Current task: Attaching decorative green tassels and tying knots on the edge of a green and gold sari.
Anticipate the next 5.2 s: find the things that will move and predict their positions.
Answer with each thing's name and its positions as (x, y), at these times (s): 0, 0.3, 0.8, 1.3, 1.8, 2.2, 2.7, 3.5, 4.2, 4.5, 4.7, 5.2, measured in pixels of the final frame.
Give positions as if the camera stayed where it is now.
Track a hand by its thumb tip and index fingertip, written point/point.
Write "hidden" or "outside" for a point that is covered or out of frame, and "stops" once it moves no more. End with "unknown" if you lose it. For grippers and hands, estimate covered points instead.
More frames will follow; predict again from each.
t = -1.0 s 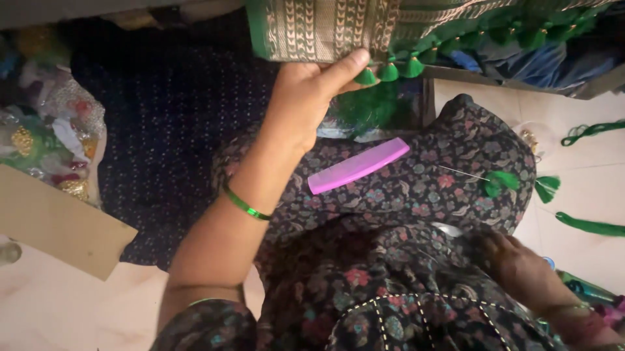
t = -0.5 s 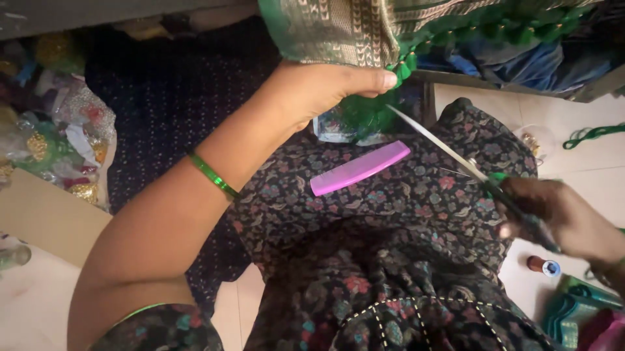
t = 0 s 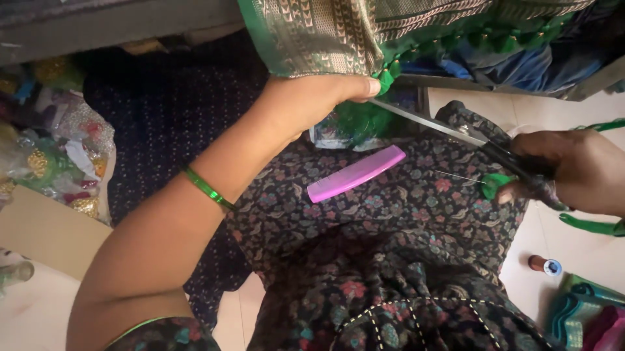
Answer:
green and gold sari: (386, 24) (386, 25) (382, 28) (385, 27) (408, 3) (413, 6) (418, 10) (414, 9) outside outside outside outside
black-handled scissors: (471, 140) (477, 144) (439, 198) (424, 220) stops
long metal needle: (459, 176) (459, 176) (459, 176) hidden hidden hidden hidden hidden hidden (389, 59) stops
small bunch of green thread: (496, 184) (496, 184) (496, 184) (433, 157) (364, 126) hidden hidden hidden (353, 127) (371, 114) (367, 102) (368, 103)
left hand: (373, 86)/(371, 71) (370, 86)/(368, 75) (362, 77)/(357, 61) (329, 54)/(337, 45) (347, 95)/(352, 87) (351, 105)/(357, 91) (353, 110)/(358, 90) (369, 71)/(368, 52) (352, 87)/(369, 109) (362, 90)/(373, 96) (352, 82)/(363, 89) (360, 77)/(377, 83)
right hand: (504, 206)/(510, 170) (509, 208)/(518, 178) (493, 235)/(486, 211) (478, 183)/(476, 181) (382, 105)/(378, 99) (385, 107)/(376, 111) (386, 108)/(380, 109) (386, 118)/(366, 115) (371, 106)/(377, 109) (391, 57)/(397, 43) (372, 60)/(380, 55) (413, 30)/(426, 26)

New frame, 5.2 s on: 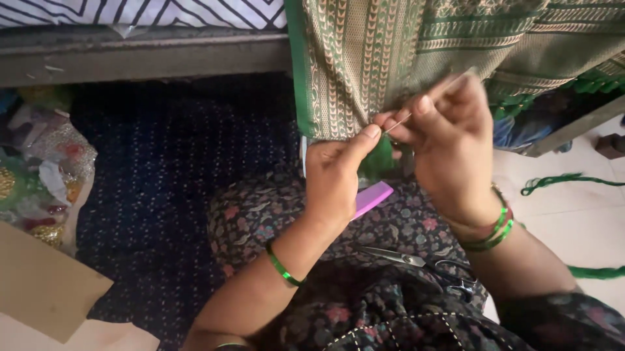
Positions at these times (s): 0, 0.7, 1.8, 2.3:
green and gold sari: (420, 59) (419, 58) (378, 73) (361, 70)
long metal needle: (400, 121) (479, 88) (541, 264) (519, 226)
small bunch of green thread: (379, 156) (390, 134) (321, 123) (288, 138)
left hand: (373, 132)/(387, 139) (370, 136)/(384, 139) (348, 143)/(335, 115) (341, 172)/(344, 160)
right hand: (422, 101)/(433, 100) (466, 87)/(472, 79) (557, 259)/(547, 255) (542, 213)/(539, 212)

